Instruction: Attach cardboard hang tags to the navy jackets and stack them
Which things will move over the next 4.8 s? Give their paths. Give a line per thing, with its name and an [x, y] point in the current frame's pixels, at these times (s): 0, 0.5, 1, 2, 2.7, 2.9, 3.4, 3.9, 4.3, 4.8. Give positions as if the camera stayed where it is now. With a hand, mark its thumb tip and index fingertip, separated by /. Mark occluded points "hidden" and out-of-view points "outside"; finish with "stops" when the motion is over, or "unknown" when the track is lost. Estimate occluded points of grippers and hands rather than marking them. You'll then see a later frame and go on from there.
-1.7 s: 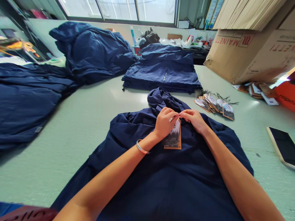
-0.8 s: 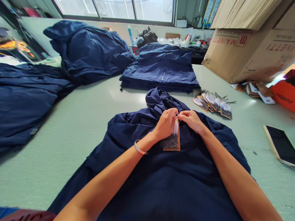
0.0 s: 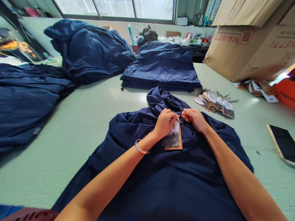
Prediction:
navy hooded jacket: [168, 166] [168, 166] [168, 166] [166, 164] [166, 161] [166, 162] [167, 160] [168, 164] [167, 159] [167, 164]
printed cardboard hang tag: [173, 136] [173, 135] [173, 136] [173, 134] [174, 133] [174, 133] [174, 135] [173, 130] [174, 130] [172, 133]
left hand: [178, 115]/[178, 121] [177, 114]/[175, 118] [174, 115]/[173, 119] [176, 114]/[176, 119] [174, 115]/[174, 119] [175, 115]/[174, 119] [175, 114]/[176, 120] [165, 102]/[169, 101] [137, 122]/[137, 111] [133, 137]/[132, 130]
right hand: [182, 110]/[182, 117] [181, 113]/[183, 118] [181, 114]/[184, 118] [180, 116]/[183, 119] [176, 115]/[178, 116] [177, 115]/[179, 117] [180, 112]/[181, 117] [187, 101]/[185, 109] [197, 132]/[197, 120] [198, 139]/[197, 137]

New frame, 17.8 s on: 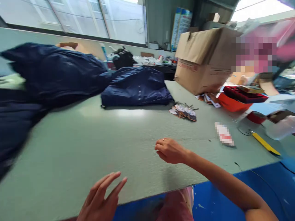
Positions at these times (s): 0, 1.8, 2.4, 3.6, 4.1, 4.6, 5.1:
navy hooded jacket: [16, 129] outside [134, 164] [151, 148] [153, 146] [152, 146] [151, 144]
left hand: [113, 192]/[127, 181] [69, 177]/[71, 179] [113, 188]/[118, 180] [152, 123]/[154, 124] [152, 121]/[154, 123] [151, 117]/[152, 119] [152, 120]/[153, 120]
right hand: [158, 152]/[159, 154] [61, 128]/[66, 124] [162, 124]/[162, 115] [159, 123]/[158, 125] [160, 122]/[159, 124] [160, 122]/[160, 126] [159, 119]/[159, 122]

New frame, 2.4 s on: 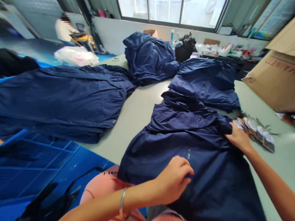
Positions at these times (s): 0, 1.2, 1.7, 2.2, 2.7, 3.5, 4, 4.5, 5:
navy hooded jacket: [191, 160] [223, 160] [221, 157] [223, 157] [223, 156] [225, 155] [227, 153] stops
printed cardboard hang tag: hidden hidden hidden hidden hidden [279, 136] [272, 137] [273, 135] [288, 144]
left hand: [189, 180]/[194, 176] [216, 127]/[215, 129] [214, 124]/[214, 127] [216, 120]/[217, 122] [217, 123]/[218, 125] [218, 118]/[222, 117] [258, 136]/[266, 134] [265, 146]/[267, 139] [272, 151]/[280, 144]
right hand: [225, 133]/[228, 122] [224, 130]/[220, 131] [224, 130]/[221, 130] [225, 130]/[222, 133] [229, 127]/[225, 129] [234, 125]/[232, 125] [272, 137]/[273, 140] unknown

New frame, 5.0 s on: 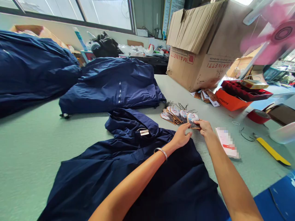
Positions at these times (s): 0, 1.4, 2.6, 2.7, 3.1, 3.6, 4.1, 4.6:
navy hooded jacket: [134, 179] [134, 179] [134, 186] [133, 187] [133, 187] [135, 188] stops
printed cardboard hang tag: [195, 123] [154, 168] [148, 163] [149, 164] [148, 165] [149, 166] [150, 165] [151, 164]
left hand: [190, 133]/[193, 125] [156, 156]/[157, 149] [136, 135]/[140, 134] [137, 134]/[140, 136] [137, 134]/[138, 136] [138, 133]/[140, 137] [140, 136]/[141, 134] [140, 138]/[138, 135]
right hand: [192, 120]/[194, 120] [155, 136]/[156, 135] [142, 133]/[146, 136] [141, 134]/[146, 137] [139, 138]/[142, 140] stops

